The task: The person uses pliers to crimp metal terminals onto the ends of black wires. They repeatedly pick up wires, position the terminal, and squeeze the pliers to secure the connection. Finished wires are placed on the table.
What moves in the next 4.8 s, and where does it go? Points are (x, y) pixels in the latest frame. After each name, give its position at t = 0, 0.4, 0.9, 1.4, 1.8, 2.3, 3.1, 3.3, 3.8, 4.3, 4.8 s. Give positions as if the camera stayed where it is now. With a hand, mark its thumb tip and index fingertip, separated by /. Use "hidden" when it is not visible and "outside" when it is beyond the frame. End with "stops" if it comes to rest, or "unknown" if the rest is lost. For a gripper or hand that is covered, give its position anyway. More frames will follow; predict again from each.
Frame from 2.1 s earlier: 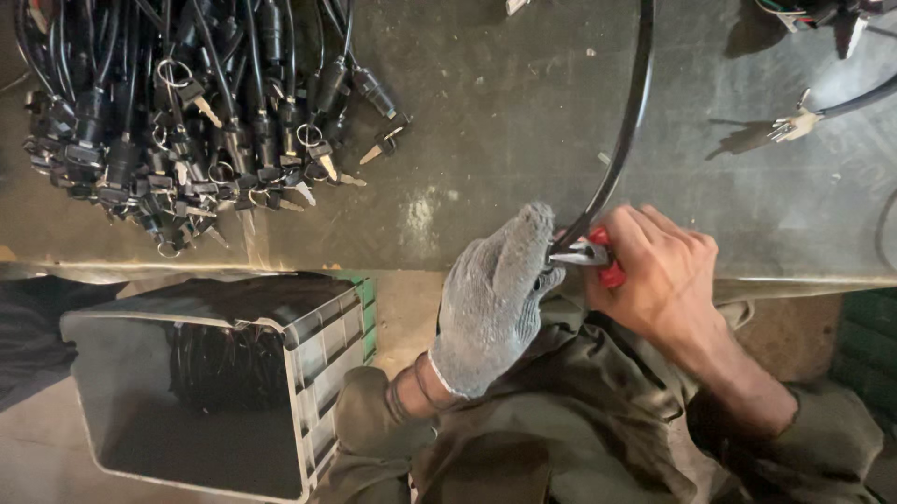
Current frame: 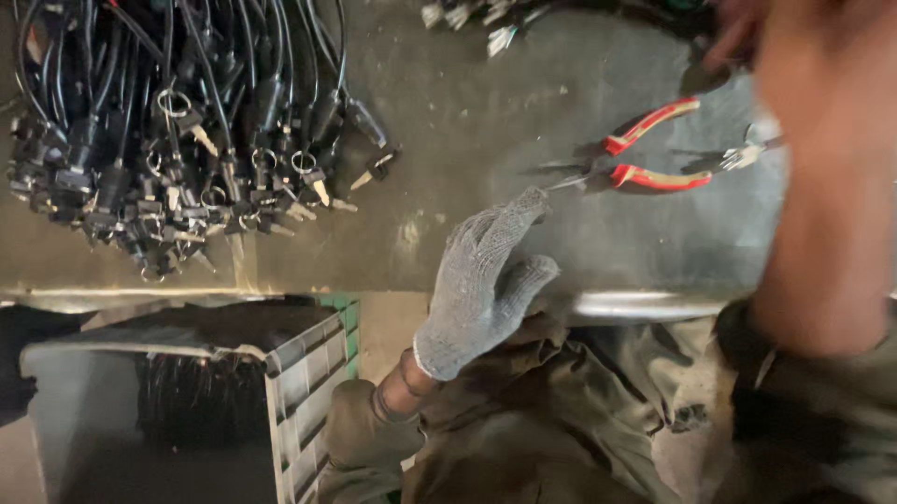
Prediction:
black cable with key switch: hidden (649, 133) (643, 172) (639, 165) (679, 257) (433, 223) (406, 324) (405, 307) (395, 301) (401, 253) (407, 278)
left hand: (557, 269)/(541, 191) (573, 256)/(547, 205) (560, 271)/(541, 233) (572, 300)/(569, 283) (547, 318)/(542, 295) (500, 242)/(494, 214) (523, 292)/(514, 277) (525, 274)/(509, 260) (532, 293)/(516, 242) (536, 282)/(514, 227) (531, 297)/(513, 267)
right hand: outside (602, 198)/(596, 188) (591, 219)/(580, 212) (602, 252)/(575, 240) (834, 179)/(787, 195) (534, 258)/(529, 233) (550, 259)/(549, 225) (553, 265)/(551, 225) (560, 275)/(550, 232) (560, 280)/(552, 238) (555, 287)/(542, 245)

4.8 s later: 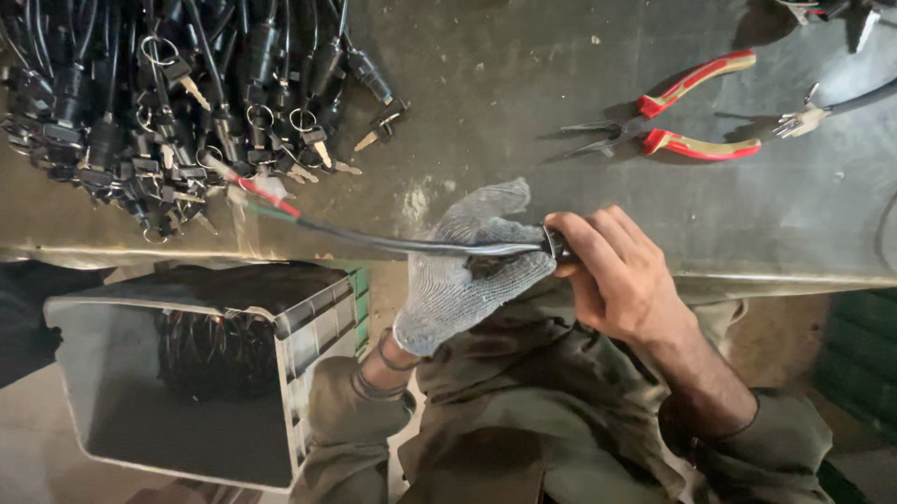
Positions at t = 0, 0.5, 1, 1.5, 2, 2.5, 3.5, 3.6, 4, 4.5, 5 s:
red-handled needle-nose pliers: (645, 126) (645, 126) (645, 126) (645, 126) (645, 126) (649, 216) (595, 253) (599, 253) (601, 261) (591, 263) (609, 264)
black cable with key switch: (413, 246) (424, 199) (433, 188) (473, 140) (512, 111) (625, 137) (621, 133) (627, 133) (634, 142) (643, 143) (677, 214)
left hand: (543, 271)/(526, 239) (552, 252)/(543, 218) (560, 277)/(574, 226) (554, 280)/(557, 275) (510, 228)/(519, 185) (567, 298)/(563, 212) (568, 281)/(527, 201) (569, 280)/(532, 201) (570, 285)/(541, 209) (539, 260)/(544, 203) (565, 309)/(580, 218)
right hand: (570, 260)/(559, 216) (569, 252)/(565, 218) (569, 257)/(551, 237) (562, 279)/(537, 280) (582, 204)/(627, 116) (609, 248)/(604, 219) (580, 254)/(604, 230) (582, 252)/(609, 233) (594, 256)/(613, 238) (585, 267)/(603, 244) (565, 252)/(586, 217)

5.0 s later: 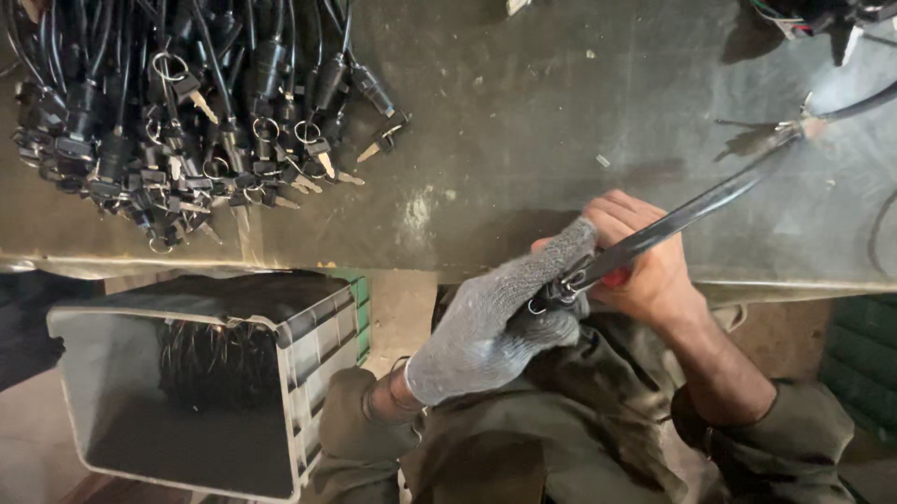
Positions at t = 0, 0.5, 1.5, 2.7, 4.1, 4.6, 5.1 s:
red-handled needle-nose pliers: (608, 272) (638, 148) stops
black cable with key switch: hidden hidden (532, 201) (672, 271) (428, 258) (443, 222) (478, 189)
left hand: (565, 316)/(578, 226) (319, 142)/(222, 69) (585, 319)/(572, 296) (624, 302)/(640, 288) (538, 268)/(508, 214) (567, 282)/(551, 239) (561, 284)/(565, 231)
right hand: (564, 260)/(584, 225) (661, 135)/(712, 82) (602, 207)/(562, 197) (680, 290)/(655, 289) (573, 256)/(571, 216) (575, 274)/(572, 234) (565, 269)/(556, 272)

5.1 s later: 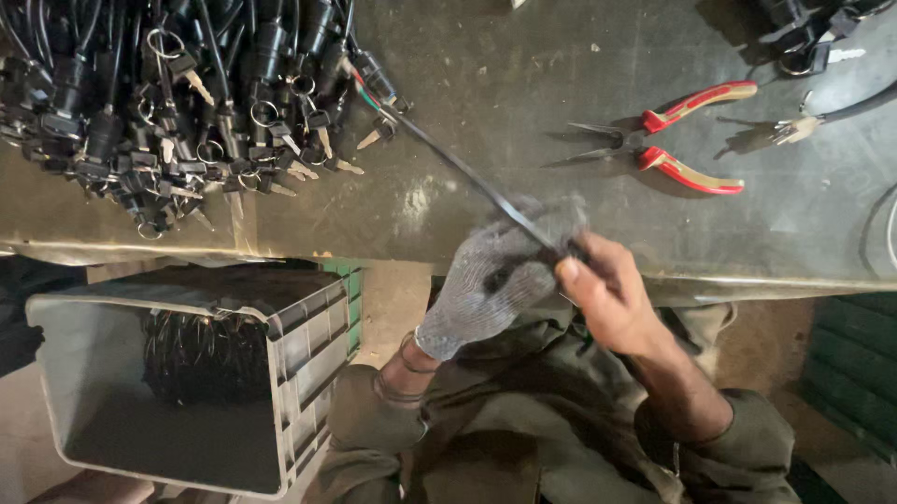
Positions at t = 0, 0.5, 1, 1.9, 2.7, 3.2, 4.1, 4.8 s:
red-handled needle-nose pliers: (645, 141) (645, 141) (645, 141) (604, 239) (586, 259) (587, 263) (573, 245) (631, 176)
black cable with key switch: (476, 182) (464, 263) (537, 141) (659, 211) (613, 157) (631, 179) (640, 170) hidden
left hand: (558, 278)/(564, 226) (543, 327)/(550, 307) (546, 261)/(541, 193) (589, 310)/(553, 199) (560, 288)/(538, 209) (531, 268)/(537, 222) (540, 264)/(521, 181) (544, 219)/(519, 147)
right hand: (561, 265)/(551, 268) (562, 313)/(520, 283) (574, 276)/(576, 217) (587, 245)/(596, 225) (571, 256)/(582, 230) (582, 272)/(596, 249) (560, 241)/(579, 221) (722, 57)/(787, 18)

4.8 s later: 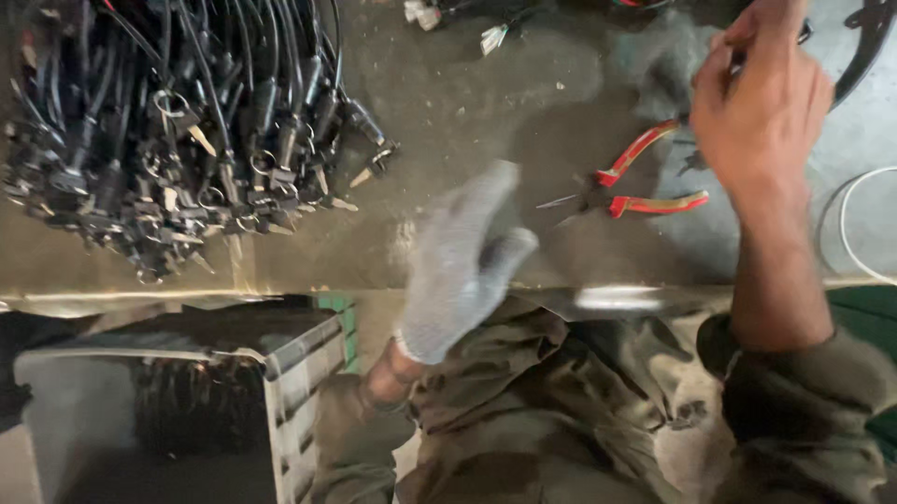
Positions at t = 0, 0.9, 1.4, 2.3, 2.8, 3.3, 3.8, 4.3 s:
black cable with key switch: (743, 49) (533, 209) (569, 239) (503, 259) (686, 349) (552, 172) (436, 276) (456, 212)
left hand: (530, 241)/(500, 176) (576, 318)/(555, 296) (524, 271)/(537, 234) (497, 286)/(529, 272) (667, 400)/(659, 361) (533, 263)/(553, 233) (541, 300)/(518, 258) (574, 281)/(546, 247)
right hand: (675, 87)/(726, 51) (581, 241)/(537, 221) (646, 316)/(587, 323) (541, 302)/(557, 303) (829, 271)/(770, 265) (580, 254)/(567, 213) (572, 280)/(571, 234) (584, 279)/(579, 245)

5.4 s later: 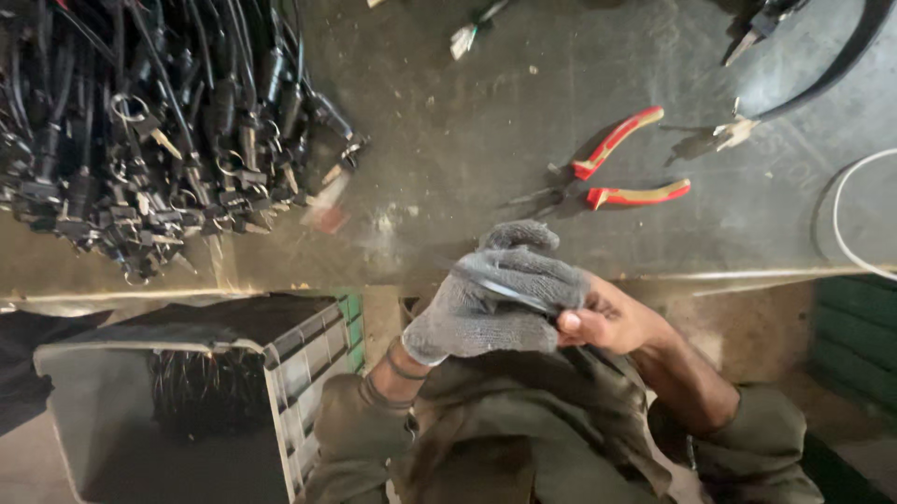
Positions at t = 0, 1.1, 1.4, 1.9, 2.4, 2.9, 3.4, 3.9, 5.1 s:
red-handled needle-nose pliers: (584, 186) (675, 181) (590, 246) (582, 256) (584, 261) (570, 267) (552, 225) (606, 177) (606, 177)
black cable with key switch: (469, 276) (609, 146) (634, 183) (604, 169) (609, 161) (622, 168) (565, 168) hidden hidden
left hand: (548, 341)/(567, 302) (537, 280)/(553, 250) (568, 316)/(543, 213) (560, 303)/(530, 213) (537, 270)/(526, 217) (546, 305)/(532, 219) (516, 252)/(485, 172) (424, 176)/(338, 108) (519, 225)/(538, 193)
right hand: (559, 312)/(524, 283) (647, 195)/(637, 170) (556, 246)/(582, 217) (570, 255)/(579, 228) (583, 266)/(596, 247) (561, 255)/(586, 249) (543, 221)/(576, 200) outside (613, 295)/(568, 277)

